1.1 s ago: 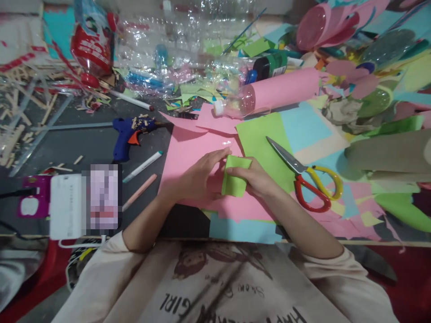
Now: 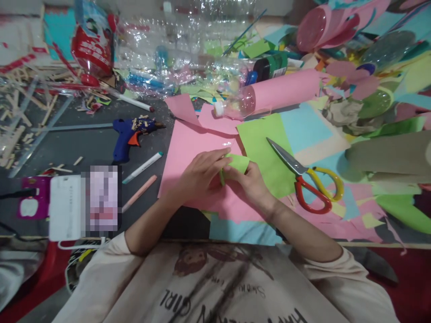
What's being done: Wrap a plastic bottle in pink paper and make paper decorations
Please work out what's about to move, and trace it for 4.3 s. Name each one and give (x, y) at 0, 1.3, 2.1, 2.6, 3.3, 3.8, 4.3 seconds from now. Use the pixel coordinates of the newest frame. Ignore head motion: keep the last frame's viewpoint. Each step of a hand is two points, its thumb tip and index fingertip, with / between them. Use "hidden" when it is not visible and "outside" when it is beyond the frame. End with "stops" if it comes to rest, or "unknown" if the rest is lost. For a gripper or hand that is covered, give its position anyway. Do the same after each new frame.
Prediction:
green paper sheet rolled into a stick: (235, 166) (224, 176) (223, 183) stops
left hand: (222, 182)/(234, 160) (221, 163)/(221, 165) (222, 166)/(222, 165) (223, 166)/(224, 165) (222, 166)/(224, 164) stops

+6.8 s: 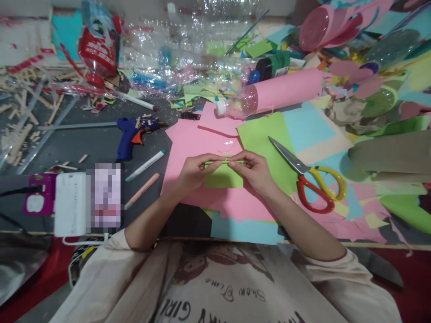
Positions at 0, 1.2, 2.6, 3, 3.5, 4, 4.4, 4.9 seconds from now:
green paper sheet rolled into a stick: (224, 176) (224, 174) (226, 165) (230, 164) (232, 167) (228, 167) (222, 165) (223, 160)
left hand: (222, 162)/(226, 161) (223, 163)/(222, 166) (222, 163)/(224, 161) (231, 172)/(227, 154) (229, 189)/(235, 148) (226, 183)/(230, 147) (223, 169)/(219, 138) (216, 159)/(213, 141)
right hand: (226, 163)/(228, 165) (224, 163)/(225, 167) (230, 162)/(231, 163) (223, 163)/(228, 168) (229, 162)/(227, 165) (220, 167)/(234, 176) (223, 174)/(226, 180) (224, 165)/(227, 165)

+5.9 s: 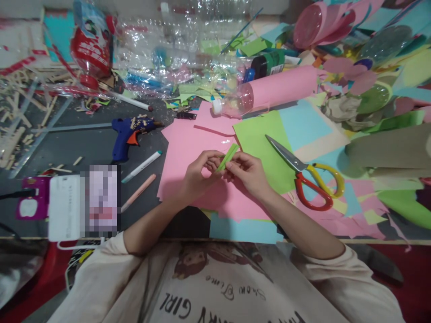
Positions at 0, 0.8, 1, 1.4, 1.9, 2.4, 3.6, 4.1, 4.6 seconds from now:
green paper sheet rolled into a stick: (227, 158) (237, 151) (239, 149) (235, 152) (230, 155) (230, 156) (252, 138) (255, 137) (254, 141)
blue hot glue gun: (129, 132) (130, 130) (128, 129) (160, 117) (193, 130) (195, 132) (198, 137) (169, 124) (134, 130)
left hand: (226, 171)/(222, 157) (141, 140)/(124, 146) (138, 141)/(120, 143) (172, 138)/(156, 131) (194, 150)/(183, 141) (193, 151)/(183, 145) (188, 154)/(184, 150) (175, 146)/(163, 134) (144, 142)/(131, 142)
right hand: (223, 163)/(228, 166) (238, 149)/(244, 155) (239, 147)/(246, 154) (235, 151)/(240, 156) (231, 156)/(237, 162) (230, 156)/(236, 162) (251, 138)/(256, 146) stops

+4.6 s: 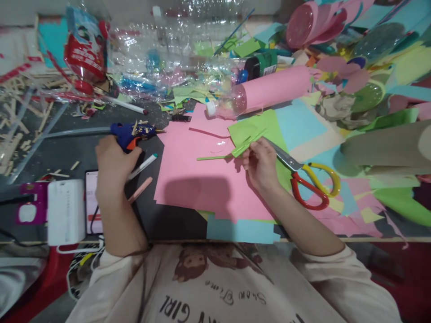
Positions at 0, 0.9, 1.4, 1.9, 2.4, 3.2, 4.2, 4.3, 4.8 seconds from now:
green paper sheet rolled into a stick: (248, 143) (230, 151) (228, 153) (226, 155) (222, 154) (214, 152) (220, 158) stops
left hand: (140, 146)/(126, 146) (227, 165)/(217, 142) (225, 162)/(225, 156) (221, 159)/(218, 158) (217, 157)/(210, 153) (218, 156)/(215, 146) (221, 158)/(220, 158) (222, 160)/(221, 159) (220, 158)/(214, 157)
right hand: (247, 139)/(253, 150) (230, 153)/(235, 157) (232, 155)/(232, 153) (229, 157)/(232, 159) (227, 159)/(229, 158) (230, 156)/(230, 153) (225, 159)/(224, 159) (226, 159)/(224, 159) (228, 156)/(230, 157)

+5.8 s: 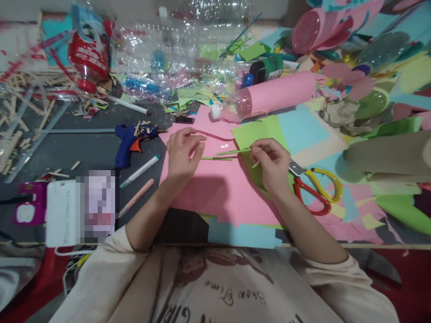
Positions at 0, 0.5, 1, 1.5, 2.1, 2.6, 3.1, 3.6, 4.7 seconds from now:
green paper sheet rolled into a stick: (234, 152) (218, 172) stops
blue hot glue gun: (133, 137) (133, 137) (133, 137) (133, 137) (133, 137) (133, 137) (133, 137) (133, 137) (176, 129)
pink paper piece with a rounded end: (176, 131) (196, 139) (201, 146) (206, 146) (206, 147) (181, 131) (233, 164) (260, 143) (264, 139)
thin green paper stick: (218, 159) (218, 159) (220, 159) (217, 156) (213, 157) (217, 170) stops
left hand: (204, 144)/(206, 143) (208, 152)/(209, 144) (209, 157)/(210, 143) (207, 153)/(206, 141) (203, 150)/(206, 137) (165, 137)/(156, 117) (214, 168)/(218, 151) (178, 135)/(174, 121) (182, 146)/(166, 128)
right hand: (251, 147)/(251, 150) (234, 161)/(229, 167) (233, 159)/(227, 164) (234, 158)/(229, 163) (230, 162)/(223, 162) (230, 162)/(223, 165) unknown

